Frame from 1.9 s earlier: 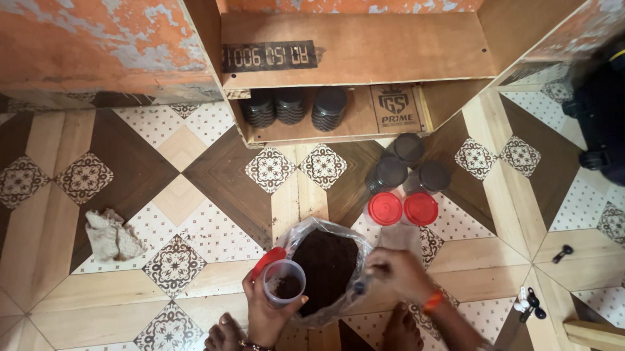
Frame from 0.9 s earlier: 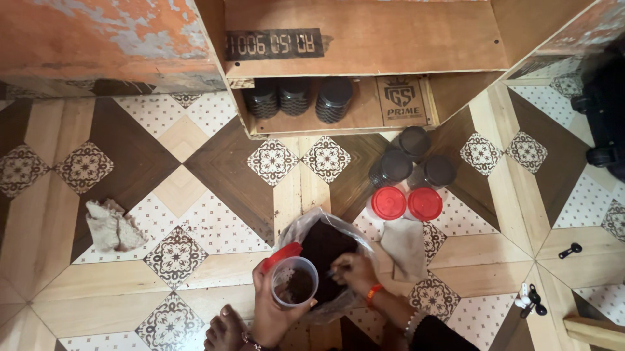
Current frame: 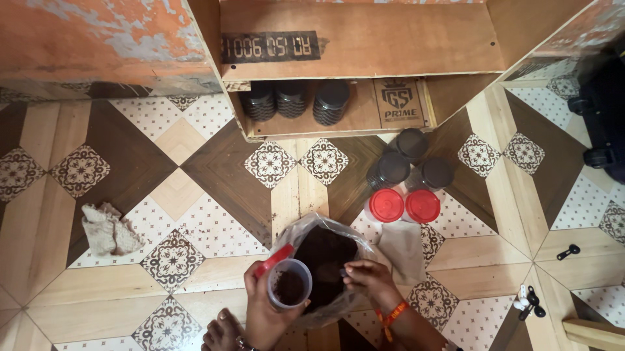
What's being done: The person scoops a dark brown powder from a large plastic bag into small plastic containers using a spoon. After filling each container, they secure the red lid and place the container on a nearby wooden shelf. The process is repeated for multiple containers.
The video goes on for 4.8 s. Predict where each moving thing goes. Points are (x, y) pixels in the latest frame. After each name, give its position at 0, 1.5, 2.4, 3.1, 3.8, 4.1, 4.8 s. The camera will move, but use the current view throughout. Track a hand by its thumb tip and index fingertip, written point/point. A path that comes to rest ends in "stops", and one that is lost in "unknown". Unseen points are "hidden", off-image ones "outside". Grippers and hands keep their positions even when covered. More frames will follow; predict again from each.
clear plastic container: (289, 286) (283, 273) (283, 282) (298, 287) (277, 276) (274, 276) (288, 280)
red container lid: (274, 260) (271, 243) (267, 256) (282, 263) (260, 253) (257, 253) (272, 258)
small dark scooping spoon: (337, 273) (318, 271) (337, 274) (316, 275) (317, 274) (313, 284) (331, 276)
left hand: (306, 302)/(278, 265) (306, 291)/(278, 251) (300, 298)/(272, 261) (312, 304)/(289, 268) (299, 287)/(262, 256) (296, 288)/(261, 257) (302, 296)/(276, 264)
right hand: (350, 270)/(348, 267) (324, 272)/(319, 268) (350, 274)/(347, 268) (346, 283)/(338, 272) (323, 282)/(319, 279) (319, 285)/(314, 282) (342, 277)/(339, 270)

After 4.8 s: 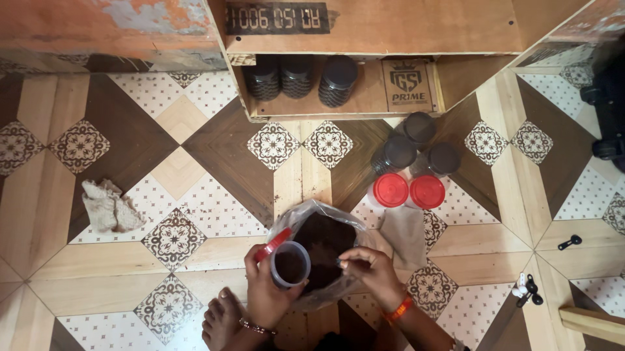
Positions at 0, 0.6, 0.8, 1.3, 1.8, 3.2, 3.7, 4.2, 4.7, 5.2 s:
small dark scooping spoon: (333, 262) (342, 245) (340, 251) (324, 259) (319, 261) (349, 232) (342, 230) (344, 250) (335, 259) (341, 252)
right hand: (344, 264)/(341, 257) (358, 251)/(353, 245) (351, 252)/(343, 251) (329, 265)/(330, 260) (335, 266)/(334, 259) (373, 244)/(363, 233) (356, 240)/(354, 231) (355, 254)/(348, 254) (338, 262)/(337, 256) (354, 255)/(351, 249)

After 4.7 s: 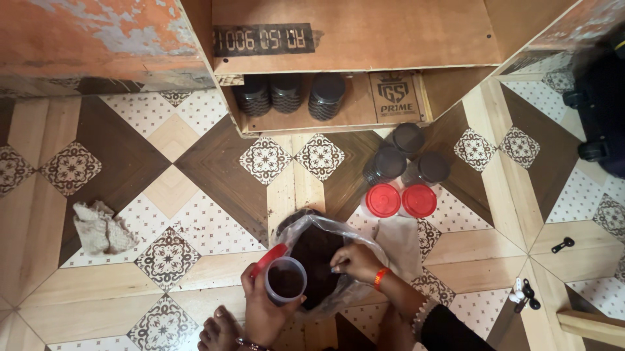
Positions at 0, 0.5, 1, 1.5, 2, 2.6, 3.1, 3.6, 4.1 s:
clear plastic container: (285, 281) (292, 282) (300, 282) (286, 278) (288, 278) (281, 277) (281, 279) (301, 285) (301, 285)
red container lid: (270, 258) (276, 259) (284, 256) (268, 256) (272, 256) (264, 256) (265, 258) (286, 261) (285, 261)
small dark scooping spoon: (332, 269) (336, 262) (304, 278) (340, 270) (335, 277) (329, 279) (334, 269) (307, 278) (303, 292)
left hand: (302, 298)/(271, 263) (306, 301)/(281, 264) (318, 301)/(289, 261) (305, 294)/(273, 260) (306, 296)/(277, 260) (301, 293)/(270, 260) (301, 295)/(269, 262) (318, 304)/(293, 266) (318, 305)/(289, 265)
right hand: (335, 272)/(334, 266) (349, 265)/(346, 258) (332, 290)/(318, 276) (353, 272)/(348, 267) (342, 273)/(336, 272) (339, 280)/(334, 275) (347, 272)/(344, 266) (328, 303)/(320, 283) (323, 308)/(317, 296)

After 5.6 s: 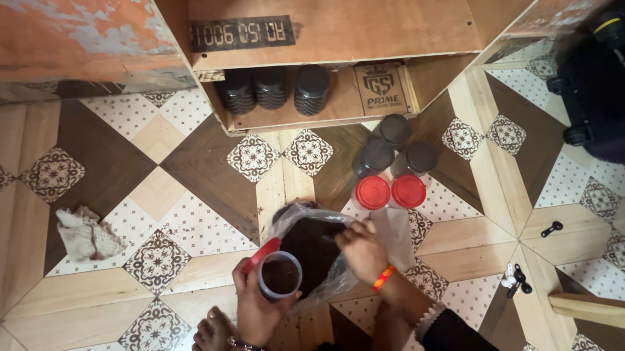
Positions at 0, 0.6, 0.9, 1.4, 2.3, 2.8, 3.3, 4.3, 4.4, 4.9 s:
clear plastic container: (279, 277) (281, 276) (278, 275) (273, 277) (287, 286) (313, 304) (302, 298) (303, 295) (301, 294) (308, 295)
red container lid: (263, 254) (265, 253) (262, 252) (255, 256) (271, 258) (307, 273) (303, 289) (306, 284) (303, 285) (313, 289)
small dark scooping spoon: (332, 237) (327, 258) (324, 260) (318, 259) (312, 270) (312, 256) (312, 243) stops
left hand: (299, 292)/(266, 259) (301, 294)/(269, 258) (299, 291)/(265, 257) (294, 293)/(262, 260) (308, 299)/(284, 263) (325, 332)/(306, 274) (319, 315)/(301, 266) (312, 306)/(297, 258) (308, 302)/(290, 255) (324, 305)/(305, 255)
right hand: (346, 247)/(344, 240) (335, 260)/(329, 258) (331, 259)/(327, 257) (329, 259)/(328, 255) (335, 275)/(333, 271) (328, 275)/(321, 242) (314, 318)/(309, 277) (307, 312)/(303, 260) (302, 309)/(301, 257) (307, 315)/(301, 263)

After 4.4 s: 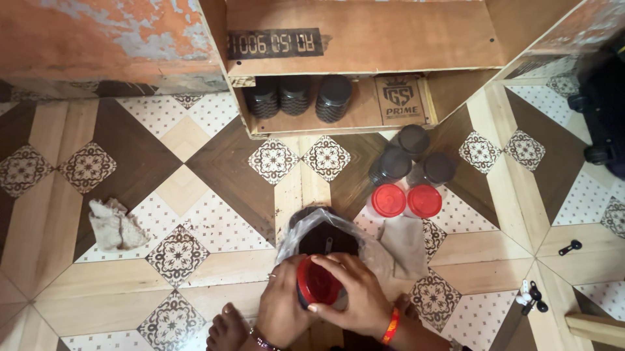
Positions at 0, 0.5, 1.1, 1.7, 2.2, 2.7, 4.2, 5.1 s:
clear plastic container: (316, 291) (323, 292) (310, 275) (312, 133) (284, 34) (260, 22) stops
red container lid: (318, 281) (328, 285) (311, 261) (314, 116) (283, 12) outside stops
plastic bag of brown powder: (330, 252) (330, 252) (330, 252) (327, 262) (327, 266) (327, 264) (324, 253) (327, 254)
left hand: (320, 303)/(305, 255) (335, 306)/(319, 255) (327, 285)/(294, 241) (312, 305)/(305, 280) (310, 298)/(291, 264) (313, 286)/(293, 253) (289, 296)/(286, 253) (287, 280)/(277, 252)
right hand: (314, 308)/(316, 257) (319, 313)/(315, 262) (303, 299)/(309, 248) (312, 163)/(322, 119) (290, 63)/(306, 13) (281, 78)/(313, 32) (360, 244)/(347, 228) (372, 279)/(359, 268)

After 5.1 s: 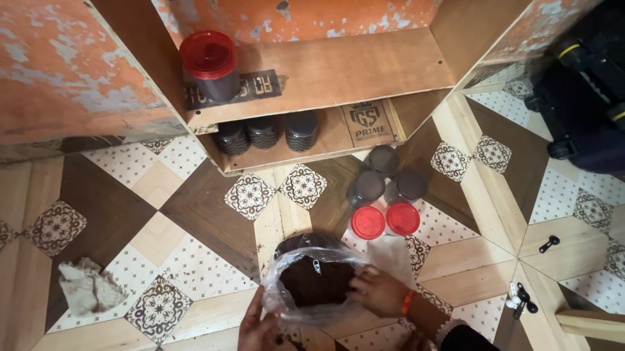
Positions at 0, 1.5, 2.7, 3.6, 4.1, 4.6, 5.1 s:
clear plastic container: (366, 228) (315, 334) (286, 310) (276, 312) (278, 315) (294, 311) (277, 311)
red container lid: (368, 222) (318, 317) (275, 284) (263, 292) (261, 297) (273, 294) (258, 296)
small dark scooping spoon: (316, 267) (316, 267) (315, 265) (320, 287) (324, 282) (314, 293) (323, 254)
left hand: (278, 315)/(265, 286) (316, 344)/(299, 299) (306, 336)/(275, 284) (299, 330)/(258, 296) (300, 335)/(264, 293) (311, 337)/(277, 286) (299, 332)/(261, 291)
right hand: (363, 303)/(348, 293) (309, 338)/(316, 295) (320, 267)/(311, 254) (325, 285)/(324, 283) (335, 279)/(334, 276) (333, 292)/(330, 285) (336, 257)/(333, 253)

